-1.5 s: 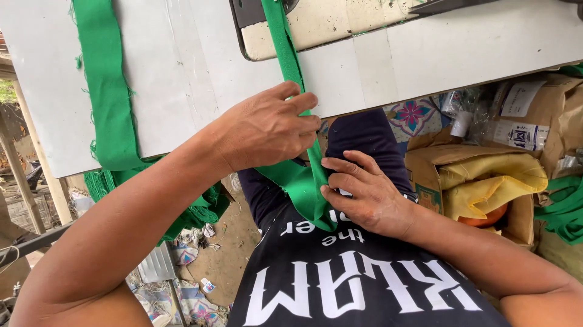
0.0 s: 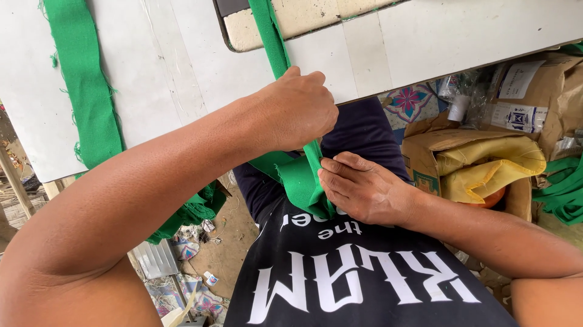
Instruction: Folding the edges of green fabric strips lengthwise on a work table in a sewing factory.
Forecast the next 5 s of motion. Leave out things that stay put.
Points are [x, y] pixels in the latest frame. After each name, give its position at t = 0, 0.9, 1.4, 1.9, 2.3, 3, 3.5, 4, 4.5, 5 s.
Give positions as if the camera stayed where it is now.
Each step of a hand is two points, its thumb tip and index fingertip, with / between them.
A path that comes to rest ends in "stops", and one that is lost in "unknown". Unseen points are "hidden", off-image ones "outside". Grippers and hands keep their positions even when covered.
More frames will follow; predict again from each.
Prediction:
folded green fabric strip: [312, 153] [301, 165] [296, 132] [295, 119] [293, 120] [290, 123] [287, 126] [291, 125] [284, 112] [288, 119]
left hand: [315, 124]/[305, 134] [319, 118]/[310, 130] [261, 62]/[276, 51] [259, 50]/[257, 62] [259, 40]/[257, 56] [254, 55]/[256, 66] [280, 56]/[273, 66] [259, 41]/[269, 65] [264, 34]/[255, 18] [281, 65]/[271, 31]
right hand: [316, 183]/[312, 187] [308, 183]/[312, 185] [314, 181]/[314, 180] [312, 185]/[321, 181] [305, 188]/[321, 184] [300, 185]/[311, 185] [294, 192]/[299, 189] [300, 164]/[310, 171] [305, 180]/[303, 182] [305, 185]/[304, 179]

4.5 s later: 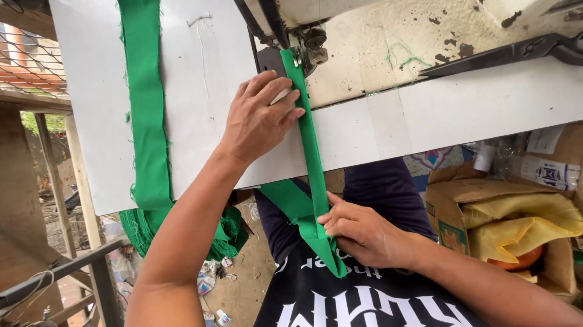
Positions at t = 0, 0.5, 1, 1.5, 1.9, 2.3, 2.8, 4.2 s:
folded green fabric strip: [315, 173] [319, 178] [312, 177] [316, 175] [318, 175] [311, 179] [314, 176] [312, 150]
left hand: [302, 108]/[295, 95] [314, 132]/[307, 104] [310, 132]/[304, 102] [315, 140]/[300, 111] [307, 119]/[299, 97] [304, 121]/[297, 95] [279, 90]/[294, 90] [304, 103]/[301, 88]
right hand: [332, 235]/[330, 238] [332, 240]/[331, 234] [321, 229]/[321, 229] [328, 220]/[324, 220] [327, 209]/[326, 208] [321, 220]/[318, 217] [326, 223]/[321, 218] [320, 180]/[316, 180]

